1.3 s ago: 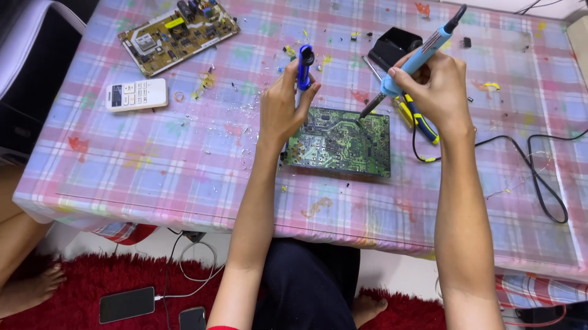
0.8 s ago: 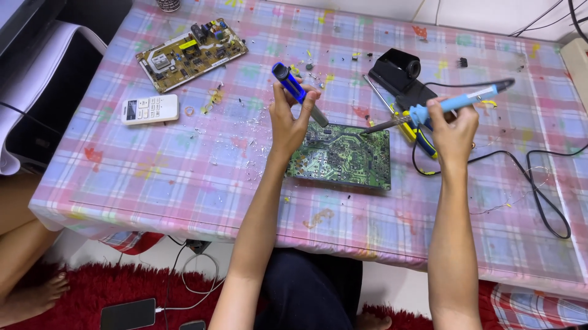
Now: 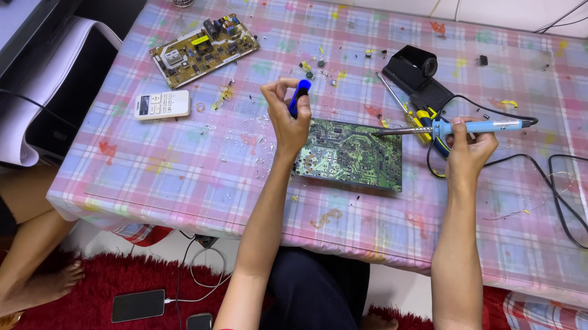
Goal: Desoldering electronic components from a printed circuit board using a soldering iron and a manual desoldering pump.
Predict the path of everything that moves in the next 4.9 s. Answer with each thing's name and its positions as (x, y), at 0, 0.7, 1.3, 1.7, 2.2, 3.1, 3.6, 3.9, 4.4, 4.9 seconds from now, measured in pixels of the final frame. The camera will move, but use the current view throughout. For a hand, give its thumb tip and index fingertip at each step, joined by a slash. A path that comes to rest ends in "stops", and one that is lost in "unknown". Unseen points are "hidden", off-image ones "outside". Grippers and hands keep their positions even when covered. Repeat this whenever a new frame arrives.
light blue soldering iron: (459, 127) (458, 127) (473, 129) (475, 129) (466, 129) (448, 128) (423, 81) (426, 81) (389, 76) (418, 79)
blue desoldering pump: (298, 101) (337, 100) (352, 112) (356, 114) (357, 123) (328, 105) (313, 95) (302, 92) (316, 98) (314, 97)
left hand: (304, 96)/(292, 93) (354, 109)/(342, 87) (366, 117)/(355, 105) (367, 119)/(357, 107) (370, 126)/(365, 117) (345, 105)/(338, 96) (329, 98)/(321, 89) (320, 96)/(308, 87) (331, 103)/(321, 91) (329, 100)/(317, 89)
right hand: (458, 118)/(460, 121) (459, 116)/(457, 120) (479, 116)/(477, 122) (480, 118)/(478, 122) (473, 119)/(469, 124) (450, 115)/(449, 121) (401, 94)/(405, 87) (411, 86)/(411, 86) (374, 85)/(385, 87) (401, 85)/(404, 89)

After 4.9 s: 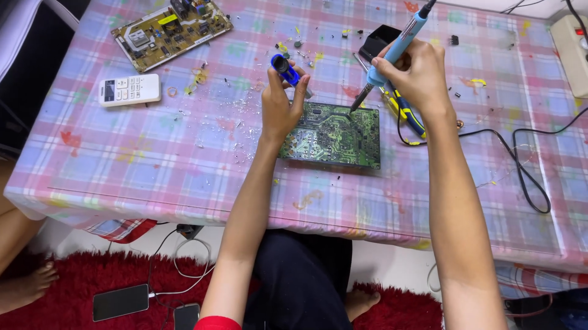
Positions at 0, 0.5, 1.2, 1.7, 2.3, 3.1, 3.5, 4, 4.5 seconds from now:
light blue soldering iron: (393, 55) (425, 105) (429, 107) (429, 108) (402, 62) (393, 56) (396, 55) (428, 97) (429, 97)
blue desoldering pump: (290, 75) (294, 74) (281, 71) (267, 67) (266, 74) (247, 70) (299, 71) (311, 76) (323, 84)
left hand: (306, 79)/(294, 67) (312, 81)/(298, 68) (301, 73)/(287, 65) (282, 67)/(270, 58) (268, 69)/(279, 97) (261, 67)/(249, 66) (315, 81)/(296, 58) (326, 88)/(311, 69) (336, 97)/(324, 72)
right hand: (377, 61)/(380, 65) (426, 96)/(426, 105) (434, 94)/(430, 100) (433, 95)/(429, 101) (383, 66)/(385, 64) (378, 63)/(379, 66) (381, 62)/(381, 63) (428, 87)/(429, 92) (430, 88)/(427, 92)

